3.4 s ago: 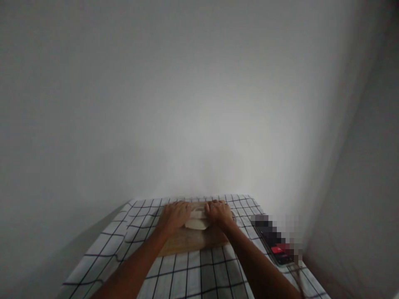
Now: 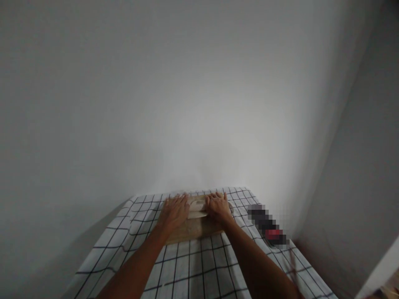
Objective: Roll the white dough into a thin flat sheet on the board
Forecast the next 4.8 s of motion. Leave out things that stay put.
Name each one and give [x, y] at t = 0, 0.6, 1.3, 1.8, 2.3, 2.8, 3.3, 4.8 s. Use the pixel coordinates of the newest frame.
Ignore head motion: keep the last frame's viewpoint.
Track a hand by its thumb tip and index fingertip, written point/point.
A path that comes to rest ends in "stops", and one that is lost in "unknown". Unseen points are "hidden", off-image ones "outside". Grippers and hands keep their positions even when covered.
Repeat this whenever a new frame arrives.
wooden rolling pin: [198, 208] [197, 202] [198, 207] [198, 219] [195, 232] [195, 218] [194, 209] [195, 198]
left hand: [187, 205]/[188, 197] [187, 197]/[188, 196] [187, 205]/[189, 201] [185, 216]/[189, 206] [182, 233]/[188, 218] [182, 224]/[188, 212] [183, 208]/[187, 201] [181, 196]/[183, 196]
right hand: [207, 198]/[207, 198] [206, 190]/[207, 194] [208, 200]/[208, 202] [209, 208]/[209, 209] [207, 219]/[209, 219] [204, 208]/[207, 206] [206, 196]/[207, 199] [200, 187]/[203, 189]

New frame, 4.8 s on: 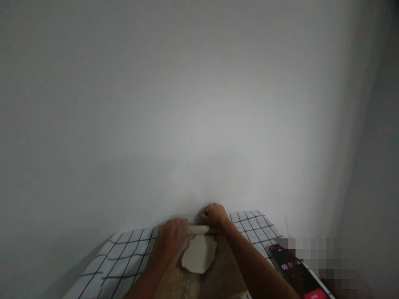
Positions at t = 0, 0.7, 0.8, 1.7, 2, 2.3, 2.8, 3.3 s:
wooden rolling pin: [198, 229] [192, 245] [193, 248] [204, 250] [203, 243] [203, 239] [204, 243] [206, 269]
left hand: [180, 228]/[183, 227] [176, 260]/[184, 248] [175, 259]/[183, 248] [186, 244]/[190, 240] [191, 236]/[193, 234] [190, 232]/[191, 232] [189, 239]/[192, 238] [193, 266]/[197, 254]
right hand: [204, 214]/[207, 215] [210, 238]/[211, 233] [210, 243]/[211, 236] [215, 235]/[213, 238] [213, 226]/[212, 228] [210, 220]/[210, 222] [214, 229]/[212, 229] [219, 251]/[220, 236]

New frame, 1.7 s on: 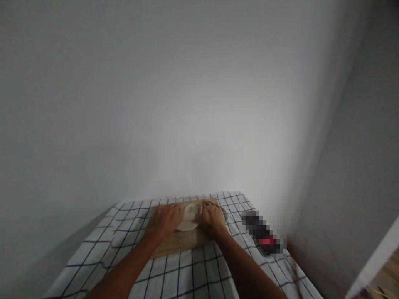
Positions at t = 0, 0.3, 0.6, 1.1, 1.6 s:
wooden rolling pin: [191, 217] [191, 213] [191, 210] [192, 212] [192, 228]
left hand: [177, 212]/[180, 210] [181, 207]/[183, 206] [181, 204]/[181, 205] [180, 209]/[182, 208] [182, 225]/[185, 218]
right hand: [201, 205]/[199, 209] [199, 201]/[199, 203] [197, 196]/[198, 199] [200, 203]/[199, 203] [203, 216]/[205, 208]

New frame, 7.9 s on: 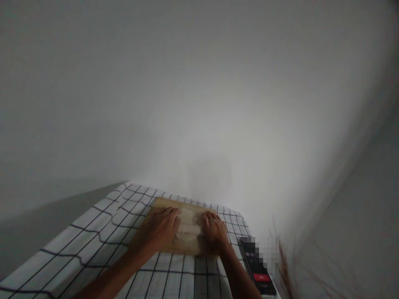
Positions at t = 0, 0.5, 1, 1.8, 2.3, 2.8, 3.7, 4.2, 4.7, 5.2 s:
wooden rolling pin: [190, 229] [190, 234] [190, 227] [186, 222] [187, 225] [187, 231] [185, 219] [185, 223] [186, 230] [186, 228]
right hand: [206, 217]/[203, 217] [207, 229]/[202, 227] [202, 215]/[201, 213] [202, 208]/[201, 207] [206, 216]/[203, 214] [201, 230]/[200, 225] unknown

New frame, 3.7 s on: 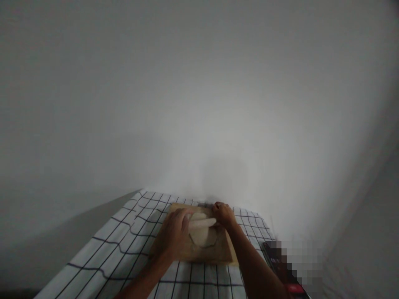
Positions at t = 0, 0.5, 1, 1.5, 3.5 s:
wooden rolling pin: [202, 223] [203, 228] [204, 235] [204, 233] [200, 238]
left hand: [187, 216]/[193, 214] [185, 221]/[194, 221] [185, 222]/[193, 223] [187, 221]/[194, 222] [186, 226]/[190, 224]

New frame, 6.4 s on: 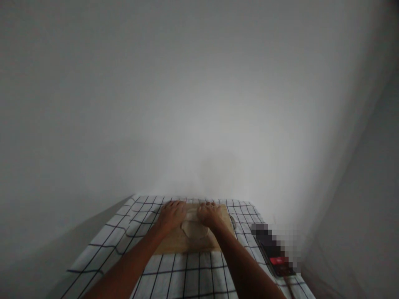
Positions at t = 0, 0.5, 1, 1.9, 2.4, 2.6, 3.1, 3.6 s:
wooden rolling pin: [192, 216] [188, 221] [187, 234] [197, 228] [197, 230] [193, 232] [187, 237] [198, 225]
left hand: [182, 211]/[186, 207] [178, 220]/[184, 213] [173, 230]/[178, 221] [195, 210]/[198, 206] [196, 208]/[200, 204] [190, 210]/[195, 205] [178, 221]/[182, 218] unknown

